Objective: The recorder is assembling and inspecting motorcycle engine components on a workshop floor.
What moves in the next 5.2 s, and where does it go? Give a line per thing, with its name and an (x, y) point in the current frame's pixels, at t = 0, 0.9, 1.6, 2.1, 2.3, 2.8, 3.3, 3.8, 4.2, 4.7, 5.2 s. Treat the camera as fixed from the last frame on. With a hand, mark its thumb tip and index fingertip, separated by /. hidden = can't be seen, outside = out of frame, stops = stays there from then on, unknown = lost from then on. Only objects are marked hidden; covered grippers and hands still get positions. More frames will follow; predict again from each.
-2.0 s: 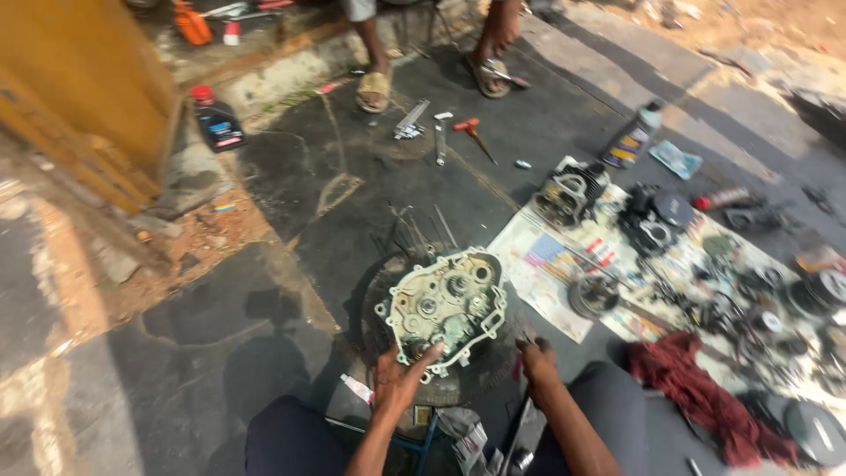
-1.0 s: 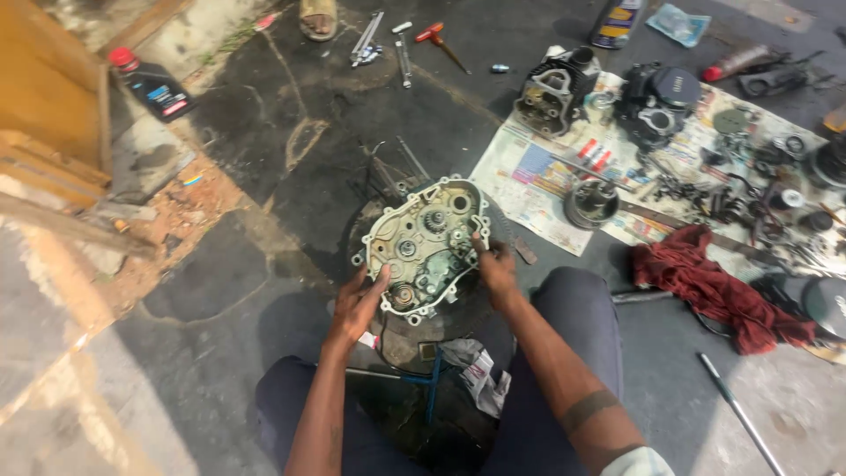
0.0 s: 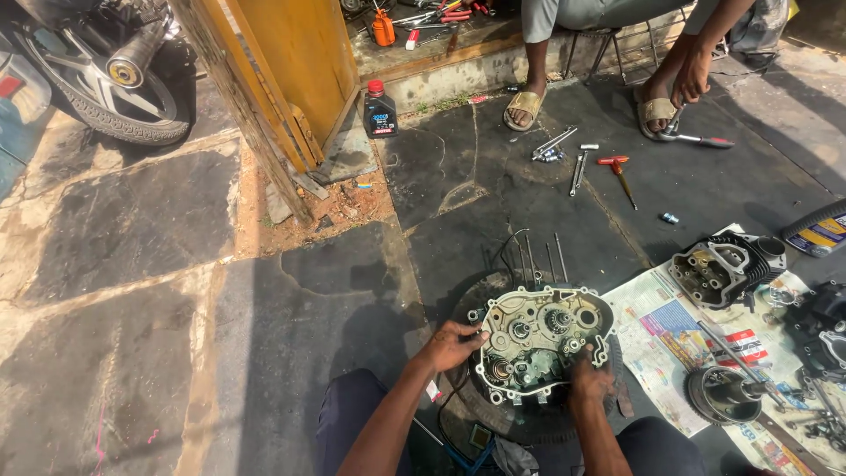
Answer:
open engine crankcase: (542, 341) (546, 339) (539, 342) (553, 348) (555, 347) (546, 342) (529, 327) (529, 327) (535, 326) (545, 321) (545, 321)
red-handled pliers: hidden hidden (552, 112) (552, 112) (556, 112) (517, 230) (489, 288) (485, 285) (515, 313) (485, 307) (494, 315)
left hand: (488, 339)/(488, 329) (477, 351)/(483, 323) (459, 350)/(463, 340) (479, 344)/(491, 348) (482, 350)/(498, 344) (489, 325)/(497, 314) (543, 315)/(559, 294) (587, 353)/(568, 253) (502, 317)/(517, 298) (540, 339)/(560, 326) (545, 349)/(565, 336)
right hand: (587, 345)/(603, 359) (593, 346)/(616, 358) (598, 144)/(578, 162) (526, 153)/(566, 132) (543, 134)/(578, 127) (539, 269)/(563, 244) (548, 341)/(543, 311) (532, 309)/(600, 280) (611, 312)/(671, 301) (552, 323)/(601, 300) (542, 337)/(595, 328)

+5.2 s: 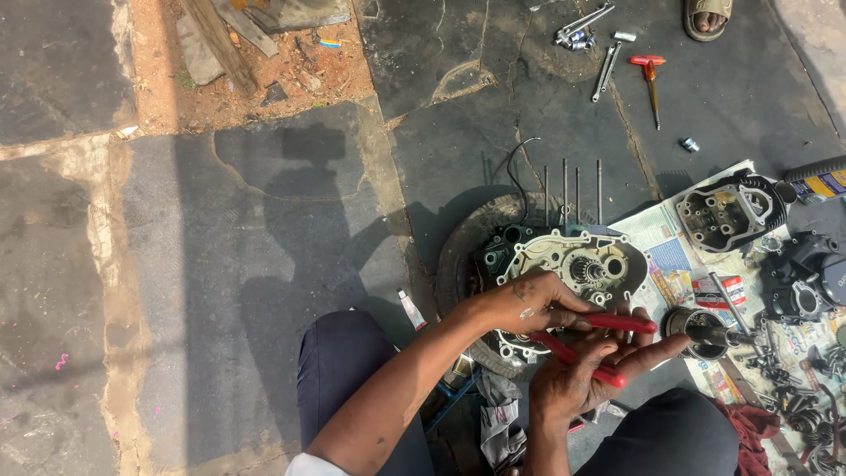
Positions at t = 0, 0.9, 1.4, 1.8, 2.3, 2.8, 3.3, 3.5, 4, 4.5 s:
red-handled pliers: (579, 337) (564, 348) (545, 352) (565, 357) (537, 350) (496, 316) (497, 287) (498, 305) (524, 314) (492, 316)
left hand: (576, 332)/(600, 317) (549, 339)/(595, 308) (517, 359)/(572, 314) (545, 351)/(556, 337) (536, 240)/(527, 201) (534, 249)/(533, 235) (539, 254)/(536, 232) (538, 252)/(534, 232) (536, 243)/(536, 228) (532, 240)/(537, 230)
right hand: (606, 344)/(664, 333) (591, 329)/(619, 346) (557, 317)/(606, 338) (552, 312)/(602, 339) (572, 324)/(600, 337) (558, 278)/(589, 286) (559, 252)/(589, 254) (568, 269)/(601, 289) (592, 278)/(619, 283) (534, 273)/(557, 274)

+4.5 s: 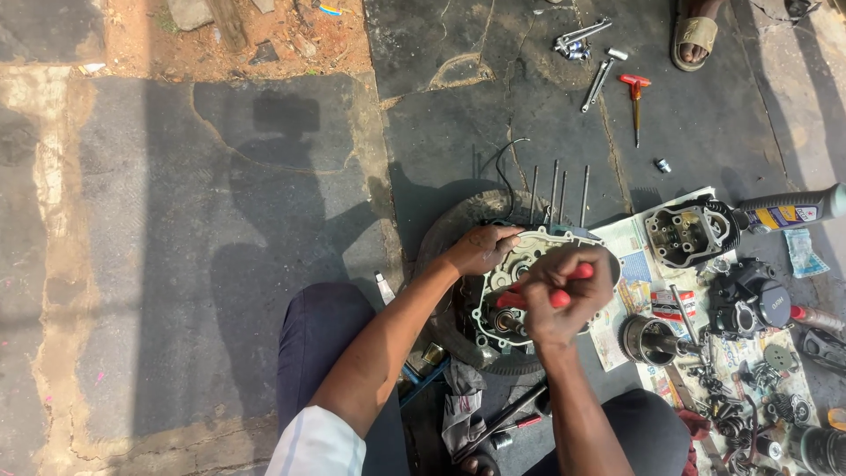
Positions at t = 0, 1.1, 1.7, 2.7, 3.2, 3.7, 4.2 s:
red-handled pliers: (534, 294) (517, 288) (536, 295) (572, 332) (567, 335) (558, 329) (544, 326)
left hand: (518, 239)/(522, 230) (516, 244)/(525, 232) (510, 246)/(518, 234) (559, 353)/(568, 309) (550, 354)/(553, 328) (576, 347)/(575, 286) (574, 338)/(578, 296)
right hand: (536, 266)/(560, 268) (510, 275)/(531, 272) (543, 276)/(569, 281) (626, 331)/(601, 323) (570, 337)/(585, 338) (549, 333)/(562, 325) (506, 338)/(517, 309)

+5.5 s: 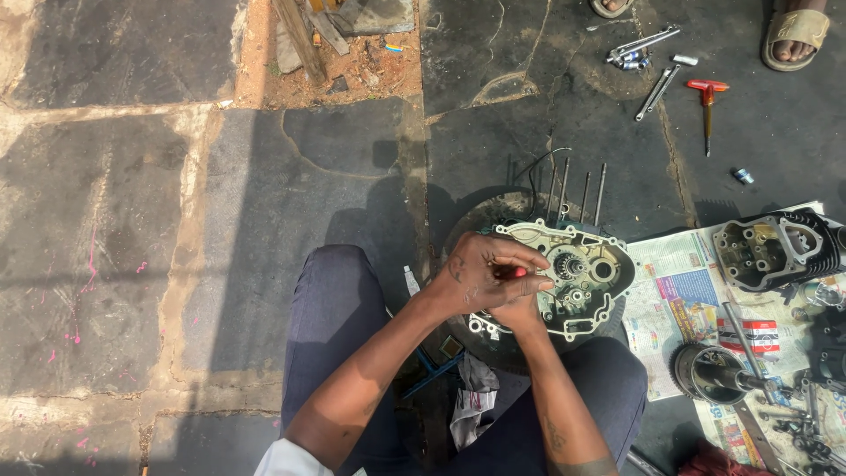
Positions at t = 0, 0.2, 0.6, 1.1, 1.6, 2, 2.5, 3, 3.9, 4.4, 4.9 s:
red-handled pliers: (513, 275) (510, 256) (508, 239) (485, 240) (464, 228) (497, 343) (471, 335) (458, 325) (463, 313) (477, 318) (503, 359)
left hand: (544, 289)/(544, 265) (540, 266)/(541, 251) (530, 238)/(532, 221) (477, 206)/(482, 193) (404, 190)/(442, 212) (442, 407)/(465, 395) (504, 257)/(509, 221) (502, 242)/(515, 220) (503, 239)/(515, 216) (503, 242)/(514, 219) (499, 273)/(514, 220)
right hand: (479, 287)/(495, 257) (477, 270)/(488, 244) (474, 258)/(489, 228) (473, 241)/(503, 247) (532, 213)/(506, 206) (514, 357)/(498, 334) (461, 330)/(451, 331) (457, 319)/(446, 320) (458, 308)/(445, 322) (461, 315)/(451, 337) (495, 354)/(507, 336)

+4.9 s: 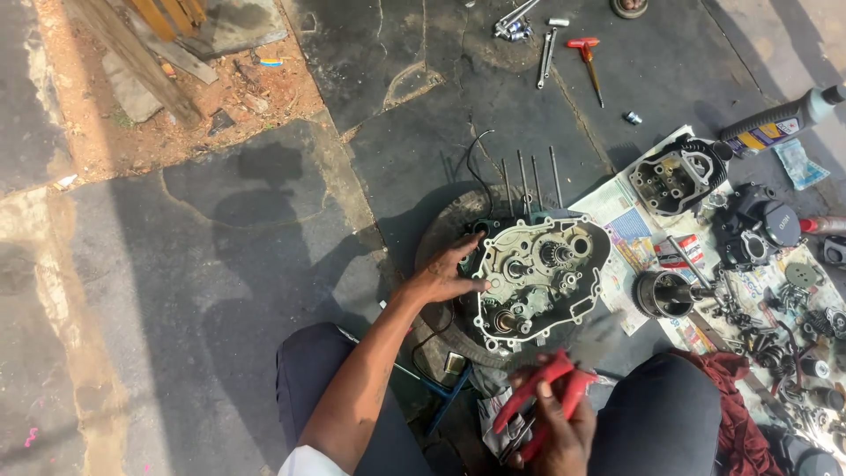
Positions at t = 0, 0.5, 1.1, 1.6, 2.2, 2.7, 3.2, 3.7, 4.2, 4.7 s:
open engine crankcase: (539, 280) (553, 286) (553, 286) (547, 281) (544, 279) (541, 282) (539, 280) (545, 277) (534, 274) (521, 269)
red-handled pliers: (553, 386) (557, 379) (552, 331) (579, 345) (552, 327) (538, 327) (621, 352) (614, 347) (626, 335) (582, 361)
left hand: (489, 291)/(479, 231) (512, 309)/(507, 237) (556, 336)/(544, 298) (492, 266)/(489, 238) (489, 280)/(475, 245) (489, 282)/(475, 247) (503, 308)/(472, 244) (501, 315)/(469, 240) (494, 311)/(461, 239) (482, 297)/(452, 234)
right hand: (546, 386)/(542, 359) (561, 397)/(559, 336) (513, 364)/(571, 285) (615, 327)/(605, 306) (551, 323)/(564, 299) (533, 325)/(541, 296) (648, 353)/(658, 324) (627, 349)/(635, 320) (628, 331)/(633, 305) (572, 348)/(576, 336)

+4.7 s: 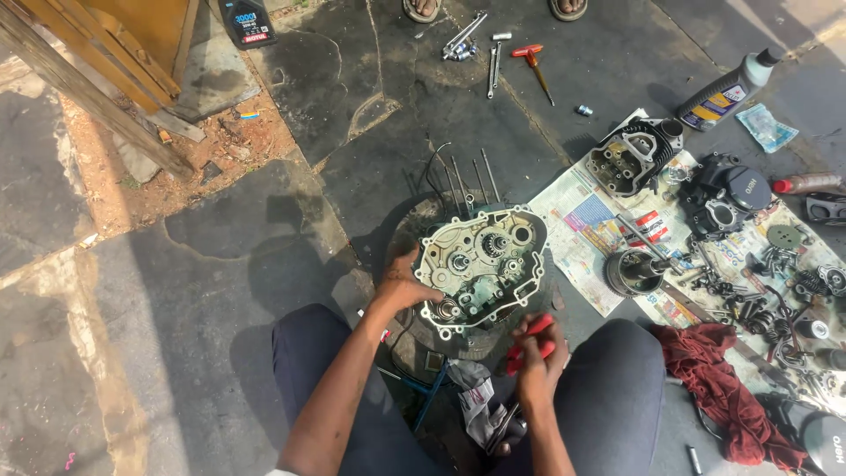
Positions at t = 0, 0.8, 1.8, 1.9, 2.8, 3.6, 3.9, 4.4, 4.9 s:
open engine crankcase: (481, 268) (482, 263) (485, 261) (494, 268) (479, 271) (486, 260) (496, 262) (478, 266) (426, 233)
red-handled pliers: (526, 346) (444, 436) (444, 436) (444, 436) (444, 436) (444, 436) (444, 436) hidden hidden
left hand: (441, 299)/(414, 244) (421, 230)/(406, 226) (403, 292)/(383, 283) (401, 289)/(382, 279) (490, 325)/(448, 316) (460, 276)/(454, 306) (467, 276)/(455, 304) (441, 284)/(435, 313) (488, 283)/(477, 279)
right hand: (520, 336)/(525, 324) (445, 336)/(448, 333) (442, 336)/(463, 323) (441, 329)/(463, 325) (540, 242)/(534, 255) (528, 239)/(536, 252) (537, 234)/(547, 247) (631, 354)/(620, 338) (634, 379)/(643, 346)

